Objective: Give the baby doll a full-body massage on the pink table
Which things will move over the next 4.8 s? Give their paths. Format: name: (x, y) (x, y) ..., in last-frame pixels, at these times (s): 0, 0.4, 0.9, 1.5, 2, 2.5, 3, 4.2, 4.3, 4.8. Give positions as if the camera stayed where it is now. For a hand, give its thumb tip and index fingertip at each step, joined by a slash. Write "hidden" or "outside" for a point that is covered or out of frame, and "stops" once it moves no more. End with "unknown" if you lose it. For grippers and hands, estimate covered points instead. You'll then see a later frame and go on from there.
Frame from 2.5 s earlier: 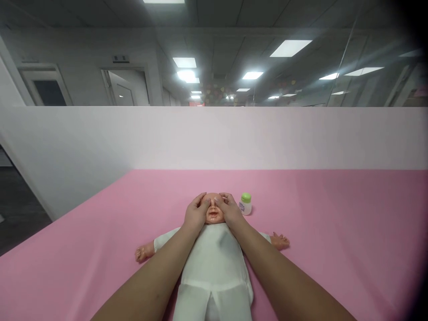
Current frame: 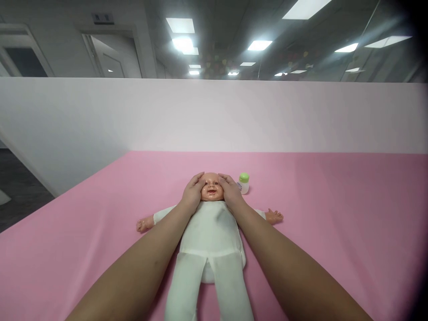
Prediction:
left hand: (205, 179)/(204, 173) (204, 180)/(204, 173) (208, 179)/(205, 172) (207, 180)/(205, 172) (203, 179)/(204, 172) (210, 182)/(205, 173) (203, 179)/(205, 173) (207, 181)/(206, 174) (208, 183)/(205, 174) (210, 192)/(203, 174)

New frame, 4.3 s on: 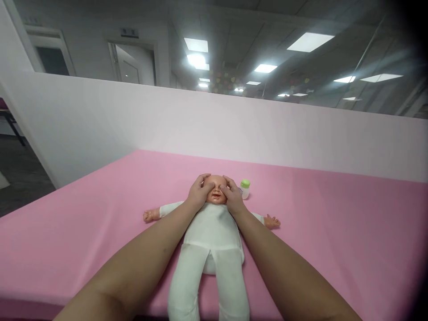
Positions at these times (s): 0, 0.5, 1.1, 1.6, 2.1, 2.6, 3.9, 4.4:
left hand: (212, 183)/(211, 175) (214, 191)/(208, 176) (215, 200)/(201, 178) (210, 193)/(206, 185) (215, 196)/(208, 190) (206, 188)/(206, 187) (207, 187)/(204, 188) (216, 196)/(203, 191)
right hand: (222, 185)/(223, 176) (216, 191)/(222, 177) (214, 200)/(227, 178) (223, 193)/(223, 183) (215, 197)/(221, 194) (223, 191)/(221, 195) (225, 191)/(221, 195) (217, 199)/(224, 199)

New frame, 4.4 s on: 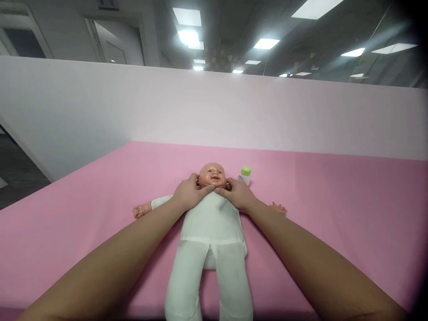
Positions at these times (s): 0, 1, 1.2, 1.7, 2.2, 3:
left hand: (214, 186)/(200, 181) (214, 186)/(198, 190) (213, 185)/(197, 191) (209, 181)/(200, 188) (212, 185)/(199, 188) (204, 179)/(201, 184)
right hand: (215, 189)/(223, 189) (214, 187)/(218, 183) (213, 186)/(217, 182) (221, 182)/(219, 180) (215, 186)/(220, 181) (223, 179)/(222, 184)

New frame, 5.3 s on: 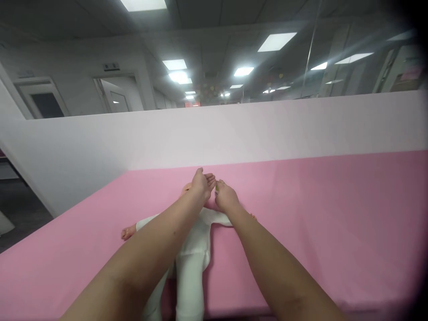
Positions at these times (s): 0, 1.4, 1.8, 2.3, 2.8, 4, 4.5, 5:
left hand: (201, 170)/(212, 173) (158, 196)/(174, 196) (162, 196)/(181, 197) (155, 195)/(176, 195) (164, 195)/(186, 197) (152, 193)/(177, 193) (158, 195)/(185, 195) (158, 194)/(177, 193)
right hand: (219, 193)/(217, 181) (161, 258)/(154, 224) (153, 262)/(154, 217) (158, 253)/(160, 221) (154, 253)/(162, 212) (157, 248)/(162, 214) (154, 258)/(160, 217) (155, 260)/(160, 222)

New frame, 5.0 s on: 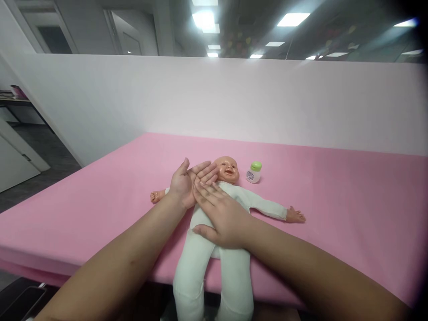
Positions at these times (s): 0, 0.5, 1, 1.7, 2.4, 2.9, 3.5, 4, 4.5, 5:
left hand: (190, 159)/(210, 161) (205, 168)/(219, 165) (199, 166)/(211, 161) (221, 188)/(228, 186) (214, 193)/(221, 182) (237, 243)/(254, 220) (211, 186)/(216, 180) (210, 185)/(216, 180) unknown
right hand: (192, 230)/(193, 190) (197, 224)/(194, 186) (194, 236)/(193, 188) (224, 229)/(211, 215) (231, 207)/(225, 188) (238, 190)/(230, 189) (234, 226)/(220, 210) (225, 227)/(217, 196) (233, 197)/(231, 191) (234, 198)/(229, 189)

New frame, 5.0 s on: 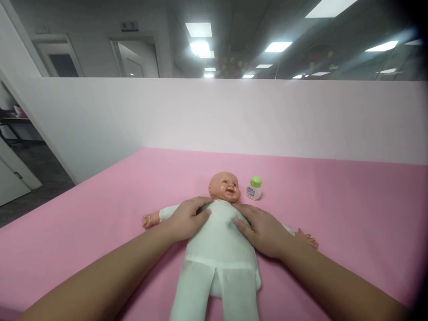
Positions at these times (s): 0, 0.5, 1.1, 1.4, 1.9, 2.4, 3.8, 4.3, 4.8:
left hand: (211, 211)/(218, 200) (209, 214)/(216, 205) (211, 222)/(218, 210) unknown
right hand: (235, 220)/(230, 208) (216, 318)/(189, 296) (234, 221)/(227, 207) (236, 221)/(229, 209) (236, 222)/(229, 209) (222, 284)/(204, 260) unknown

